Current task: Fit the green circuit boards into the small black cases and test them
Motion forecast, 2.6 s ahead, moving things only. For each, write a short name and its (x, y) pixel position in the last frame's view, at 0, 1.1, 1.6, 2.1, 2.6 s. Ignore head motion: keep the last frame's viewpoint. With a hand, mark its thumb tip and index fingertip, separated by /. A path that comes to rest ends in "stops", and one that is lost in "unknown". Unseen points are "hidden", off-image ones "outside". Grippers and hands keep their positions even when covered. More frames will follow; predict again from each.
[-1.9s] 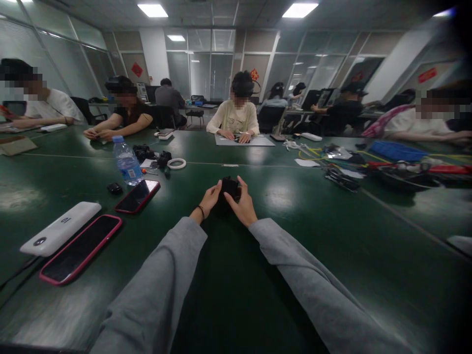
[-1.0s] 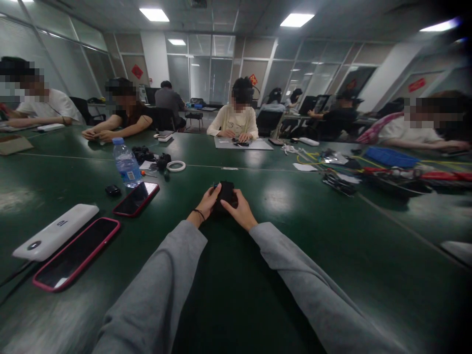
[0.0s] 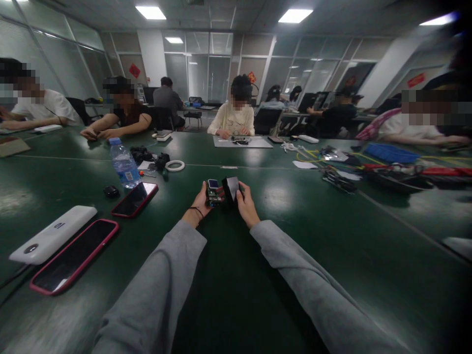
small black case: (231, 191) (233, 192) (235, 192) (360, 209) hidden
right hand: (238, 191)/(239, 182) (228, 198)/(236, 186) (237, 197)/(242, 185) (351, 208)/(362, 200) unknown

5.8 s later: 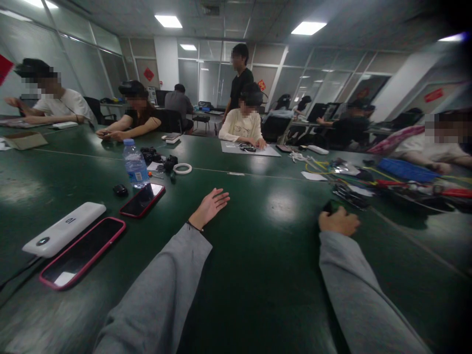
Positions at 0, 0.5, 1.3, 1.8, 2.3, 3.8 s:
green circuit board with small screen: (334, 207) (223, 201) hidden hidden (216, 197) (215, 199)
small black case: (331, 209) (224, 204) (224, 202) (223, 199) (229, 193) (241, 197)
left hand: (216, 189)/(222, 191) (215, 189)/(217, 188) (215, 186)/(224, 192) (213, 186)/(225, 189) (209, 186)/(224, 191) (205, 185)/(220, 189)
right hand: (327, 212)/(340, 209) (222, 218)/(224, 201) (226, 209)/(232, 195) (223, 203)/(228, 193) (231, 202)/(238, 190) (242, 203)/(248, 194)

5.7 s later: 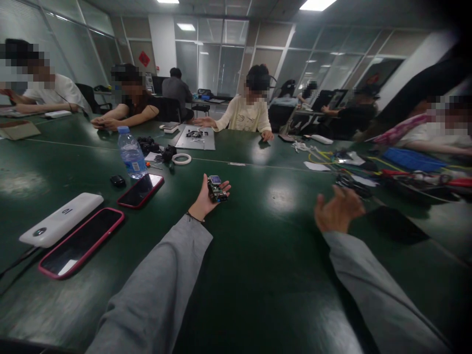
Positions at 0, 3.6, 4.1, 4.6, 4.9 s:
green circuit board with small screen: (217, 189) hidden hidden (314, 194) (246, 191)
small black case: (397, 225) (397, 225) (342, 209) (310, 199) (246, 195)

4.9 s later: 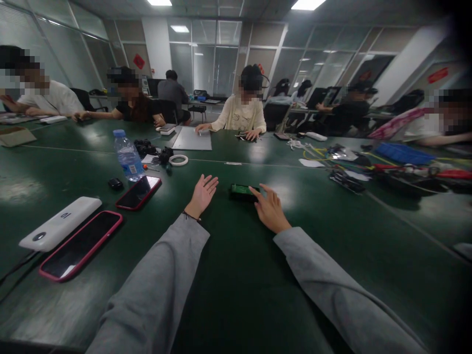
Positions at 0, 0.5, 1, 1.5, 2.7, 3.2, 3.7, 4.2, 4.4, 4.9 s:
green circuit board with small screen: (241, 190) (225, 193) (229, 196) (228, 200) (231, 197) (230, 196) (232, 199) stops
small black case: (242, 194) (225, 196) (229, 198) (228, 202) (232, 200) (231, 199) (234, 202) stops
left hand: (204, 175)/(212, 176) (207, 175)/(215, 177) (223, 183)/(220, 193) (212, 184)/(214, 190) (221, 186)/(223, 192) (219, 184)/(221, 193) (226, 190)/(224, 197) (233, 201)/(228, 200) (238, 206)/(232, 196) (239, 208)/(235, 193)
right hand: (259, 202)/(254, 188) (246, 202)/(247, 191) (235, 201)/(237, 192) (234, 214)/(233, 196) (232, 210)/(239, 195) (231, 209)/(238, 194) (231, 210)/(238, 195) (229, 211)/(238, 196) (229, 211)/(237, 197) (237, 210)/(235, 196)

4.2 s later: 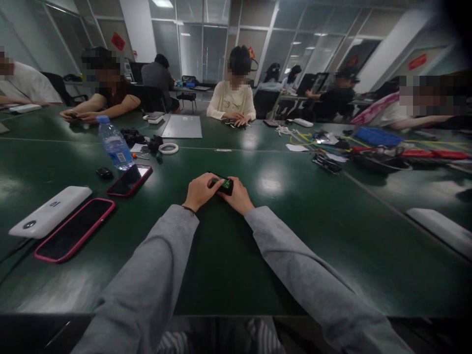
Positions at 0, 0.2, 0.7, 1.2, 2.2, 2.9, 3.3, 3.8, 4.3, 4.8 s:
green circuit board with small screen: (223, 184) (220, 183) (222, 182) hidden hidden (210, 182) stops
small black case: (223, 187) (222, 186) (222, 185) (223, 182) (218, 181) (231, 172) (226, 175) stops
left hand: (222, 181)/(218, 182) (227, 186)/(222, 177) (228, 187)/(225, 175) (224, 180)/(221, 175) (201, 167)/(224, 171) (195, 170)/(214, 172) (199, 170)/(215, 175) (200, 170)/(215, 173) (199, 171)/(214, 174) (196, 171)/(213, 174)
right hand: (220, 193)/(228, 178) (220, 193)/(226, 179) (227, 191)/(224, 178) (223, 190)/(227, 173) (217, 191)/(225, 169) (233, 178)/(240, 167) (228, 183)/(235, 170) (227, 184)/(232, 172) stops

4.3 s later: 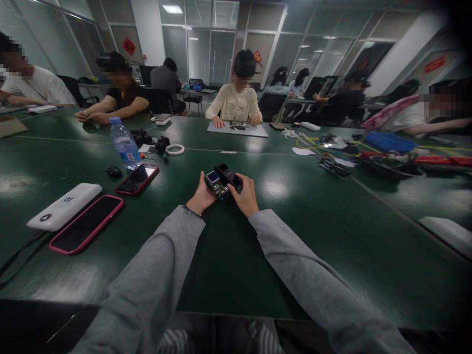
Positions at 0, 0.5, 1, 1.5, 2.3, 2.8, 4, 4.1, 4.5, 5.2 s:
left hand: (205, 172)/(219, 175) (202, 172)/(219, 175) (201, 174)/(215, 174) (206, 176)/(214, 174) (207, 175)/(214, 175) (206, 176)/(215, 173) (203, 174)/(216, 169) stops
right hand: (230, 185)/(236, 174) (231, 188)/(234, 174) (230, 193)/(231, 173) (228, 194)/(231, 174) (229, 195)/(232, 174) (228, 193)/(237, 173) (238, 180)/(234, 184) (238, 180)/(236, 180) (214, 199)/(216, 182) (219, 194)/(218, 183)

